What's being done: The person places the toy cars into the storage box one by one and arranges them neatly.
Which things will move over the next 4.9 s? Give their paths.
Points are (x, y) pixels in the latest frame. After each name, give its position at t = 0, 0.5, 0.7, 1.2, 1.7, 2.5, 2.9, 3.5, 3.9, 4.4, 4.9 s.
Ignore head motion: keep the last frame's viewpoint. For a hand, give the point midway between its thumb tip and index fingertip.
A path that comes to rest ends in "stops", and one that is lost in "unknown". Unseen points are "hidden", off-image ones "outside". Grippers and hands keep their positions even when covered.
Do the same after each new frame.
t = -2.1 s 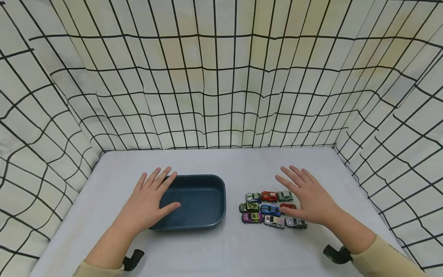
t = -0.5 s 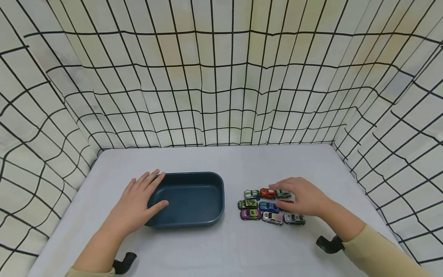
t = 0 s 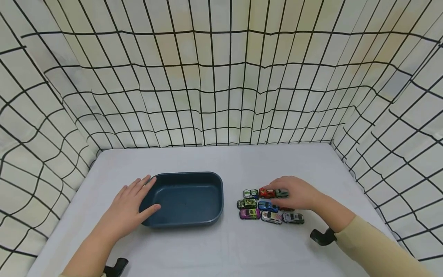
white, green and blue toy car: (251, 194) (251, 194) (251, 194) (251, 193) (252, 193) (251, 193) (251, 192) (250, 186) (248, 180) (242, 177) (229, 178)
right hand: (258, 194) (250, 192) (248, 193) (244, 193) (242, 195) (241, 195) (241, 194) (242, 186) (239, 181) (233, 177) (220, 179)

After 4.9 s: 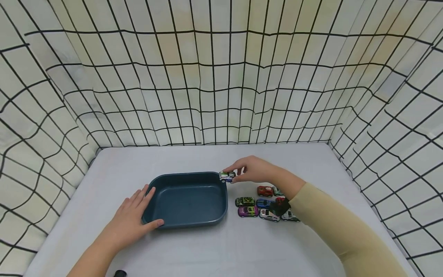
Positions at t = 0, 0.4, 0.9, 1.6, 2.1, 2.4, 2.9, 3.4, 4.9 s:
white, green and blue toy car: (228, 176) (208, 182) (185, 195) (175, 210) (176, 211) (176, 211) (171, 211) (166, 212) (167, 212)
right hand: (219, 177) (200, 183) (177, 195) (167, 209) (167, 209) (168, 206) (164, 208) (159, 209) (176, 193)

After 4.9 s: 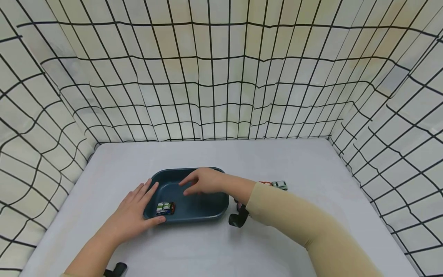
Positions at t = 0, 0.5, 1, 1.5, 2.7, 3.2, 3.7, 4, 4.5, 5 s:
green and black toy car: (245, 197) (245, 197) (245, 197) (245, 197) (243, 195) (242, 195) (242, 191) (244, 186) (245, 180) (234, 173)
right hand: (174, 189) (210, 177) (236, 186) (234, 192) (233, 194) (233, 195) (234, 193) (234, 188) (234, 180) (224, 174)

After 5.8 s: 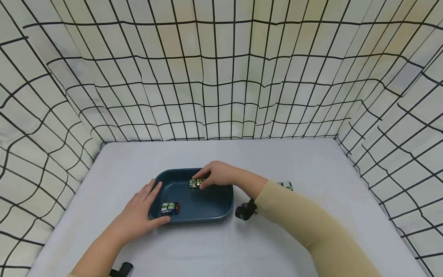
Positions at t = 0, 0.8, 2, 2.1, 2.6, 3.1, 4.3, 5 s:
green and black toy car: (198, 183) (177, 194) (178, 194) (177, 194) (173, 197) stops
right hand: (188, 183) (168, 194) (172, 192) (171, 193) (167, 195) (167, 194) (210, 180) (241, 195)

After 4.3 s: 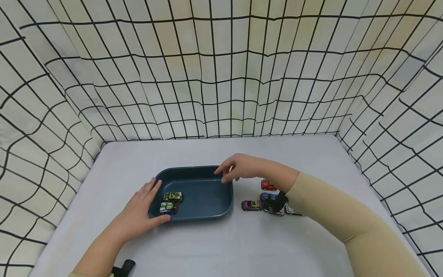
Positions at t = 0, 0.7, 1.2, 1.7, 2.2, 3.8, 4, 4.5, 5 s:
purple and yellow toy car: (252, 205) (252, 205) (252, 205) (250, 206) (248, 203) (240, 174) (232, 171) (203, 175) (183, 180)
right hand: (210, 178) (241, 193) (241, 201) (240, 206) (238, 204) (228, 173) (220, 171) (192, 175) (172, 180)

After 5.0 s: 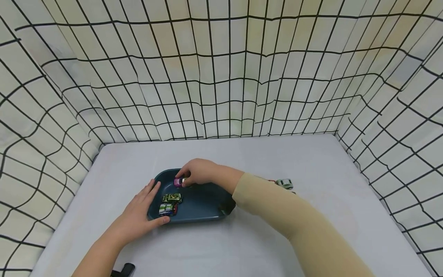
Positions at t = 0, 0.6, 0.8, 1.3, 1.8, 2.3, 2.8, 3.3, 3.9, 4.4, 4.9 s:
purple and yellow toy car: (182, 182) (180, 187) (181, 187) (182, 188) (182, 189) (178, 189) (176, 189) stops
right hand: (171, 181) (170, 186) (172, 187) (176, 186) (177, 186) (174, 187) (173, 187) (170, 187) (170, 186) (171, 183) (180, 172)

